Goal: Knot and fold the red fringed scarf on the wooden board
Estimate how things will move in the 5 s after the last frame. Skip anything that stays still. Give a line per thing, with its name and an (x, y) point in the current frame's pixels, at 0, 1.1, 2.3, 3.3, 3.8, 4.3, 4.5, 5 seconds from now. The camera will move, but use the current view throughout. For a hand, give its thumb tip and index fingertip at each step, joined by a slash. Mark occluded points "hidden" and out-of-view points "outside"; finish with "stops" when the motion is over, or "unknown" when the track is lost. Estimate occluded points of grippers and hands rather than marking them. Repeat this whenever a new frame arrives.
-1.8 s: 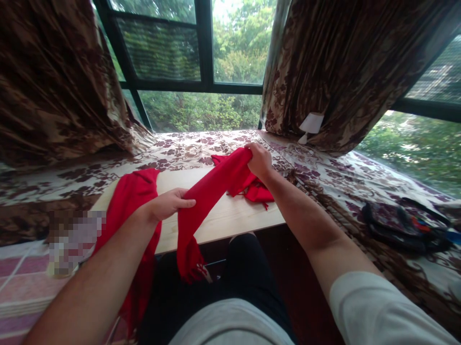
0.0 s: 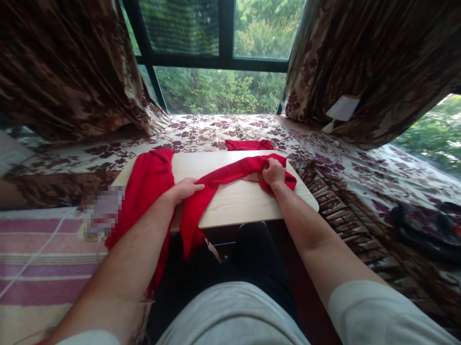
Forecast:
red fringed scarf: (236, 170) (235, 171) (224, 168) (221, 172) (221, 175) (225, 171) (225, 171) (224, 181)
left hand: (208, 189)/(208, 188) (211, 180)/(215, 180) (205, 176)/(204, 177) (209, 181)/(209, 179) (209, 182)/(208, 178) (212, 181)/(209, 179) (216, 188)/(214, 185) (203, 210)/(202, 201)
right hand: (267, 163)/(266, 164) (267, 164)/(266, 164) (232, 171)/(228, 155) (237, 163)/(240, 164) (238, 160)/(238, 160) (235, 166)/(240, 165) stops

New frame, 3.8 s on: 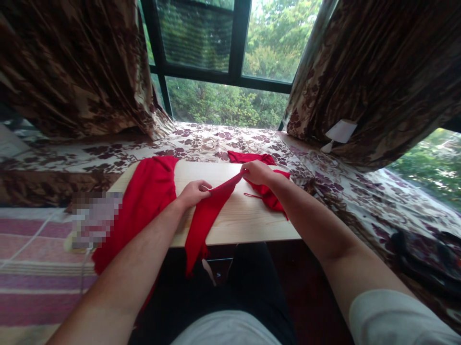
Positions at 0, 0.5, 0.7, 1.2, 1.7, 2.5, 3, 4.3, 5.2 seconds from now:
red fringed scarf: (225, 188) (228, 184) (229, 184) (228, 194) (227, 194) (229, 199) (226, 195) (230, 197) (220, 191)
left hand: (211, 195)/(211, 190) (215, 194)/(212, 191) (219, 202)/(217, 198) (206, 226)/(205, 215) (201, 228)/(203, 214) (198, 256)/(192, 273) (179, 239)/(163, 253) (152, 240)/(136, 254) (157, 247)/(154, 236)
right hand: (242, 174)/(242, 173) (239, 179)/(243, 179) (238, 180)/(241, 179) (237, 180)/(240, 179) (237, 180)/(240, 179) (238, 180)/(240, 180) (237, 179)/(241, 178) (254, 179)/(253, 178) (241, 170)/(242, 167)

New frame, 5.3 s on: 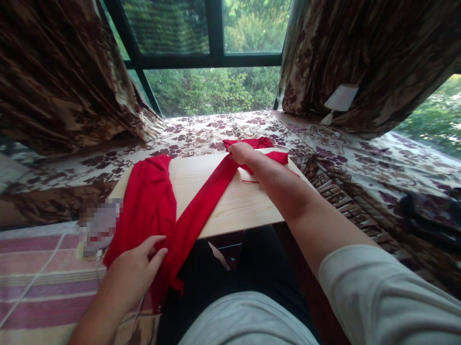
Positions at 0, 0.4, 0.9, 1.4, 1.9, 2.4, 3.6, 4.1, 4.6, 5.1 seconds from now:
red fringed scarf: (218, 179) (217, 174) (214, 163) (220, 160) (223, 161) (224, 160) (228, 157) stops
left hand: (164, 246)/(163, 237) (201, 199)/(212, 193) (219, 173)/(217, 167) (210, 174)/(210, 174) (211, 175)/(211, 173) (210, 174)/(213, 171) (212, 172)/(213, 173) (209, 175)/(206, 174) (211, 175)/(210, 176) (208, 175)/(207, 172)
right hand: (233, 157)/(234, 155) (223, 156)/(222, 154) (223, 158)/(221, 157) (234, 155)/(231, 154) (237, 156)/(235, 156) (242, 162)/(239, 161) (241, 157)/(236, 157) (242, 158)/(237, 157) (245, 156)/(240, 155) (246, 155)/(241, 155)

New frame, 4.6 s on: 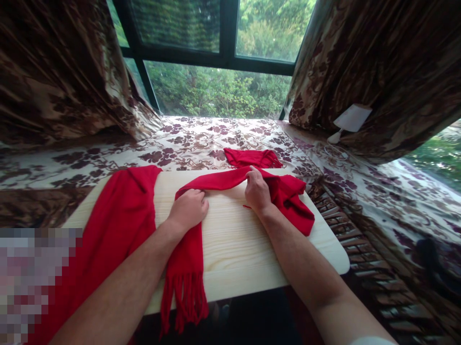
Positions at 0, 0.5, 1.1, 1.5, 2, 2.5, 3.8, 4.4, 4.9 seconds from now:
red fringed scarf: (232, 178) (233, 178) (234, 177) (235, 179) (232, 180) (230, 179) (242, 179) (238, 178) (242, 176)
left hand: (207, 199)/(206, 199) (203, 199)/(202, 193) (201, 197)/(195, 187) (201, 199)/(194, 188) (205, 193)/(199, 176) (203, 197)/(198, 182) (204, 196)/(197, 179) (202, 196)/(204, 197) (202, 196)/(202, 199)
right hand: (250, 179)/(245, 177) (251, 178)/(245, 176) (254, 180)/(248, 177) (256, 185)/(248, 182) (244, 183)/(241, 175) (231, 191)/(235, 177) (254, 188)/(258, 168) (254, 176)/(252, 174) (261, 171)/(263, 171)

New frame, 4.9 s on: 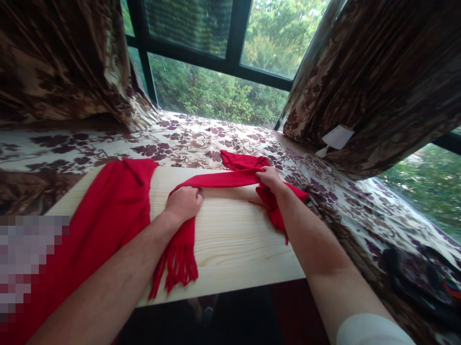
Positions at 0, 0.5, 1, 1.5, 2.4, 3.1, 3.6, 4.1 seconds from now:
red fringed scarf: (239, 178) (236, 176) (234, 180) (233, 181) (242, 183) (248, 185) (252, 175) (256, 176)
left hand: (198, 194)/(197, 197) (195, 188)/(195, 182) (201, 194)/(203, 194) (199, 194)/(199, 179) (203, 197)/(203, 183) stops
right hand: (257, 175)/(258, 175) (250, 174)/(251, 174) (246, 176)/(244, 175) (245, 180)/(246, 179) unknown

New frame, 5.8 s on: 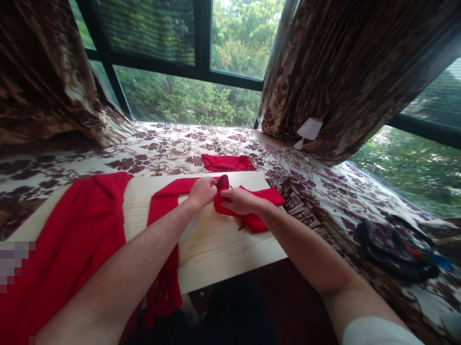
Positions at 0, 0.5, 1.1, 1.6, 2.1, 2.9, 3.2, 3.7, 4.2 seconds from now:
red fringed scarf: (220, 194) (228, 200) (225, 208) (217, 207) (204, 214) (189, 225) (185, 228) (182, 234) (184, 233)
left hand: (213, 186)/(219, 185) (213, 208)/(214, 207) (234, 224)/(218, 197) (207, 225)/(213, 202) (184, 228)/(190, 209) (174, 228)/(176, 216) (160, 212)/(169, 219) (158, 205)/(159, 204) (173, 194)/(172, 192)
right hand: (223, 204)/(223, 206) (257, 222)/(244, 195) (221, 211)/(216, 221) (233, 183)/(234, 181) (230, 189)/(225, 179) (228, 184)/(230, 185) stops

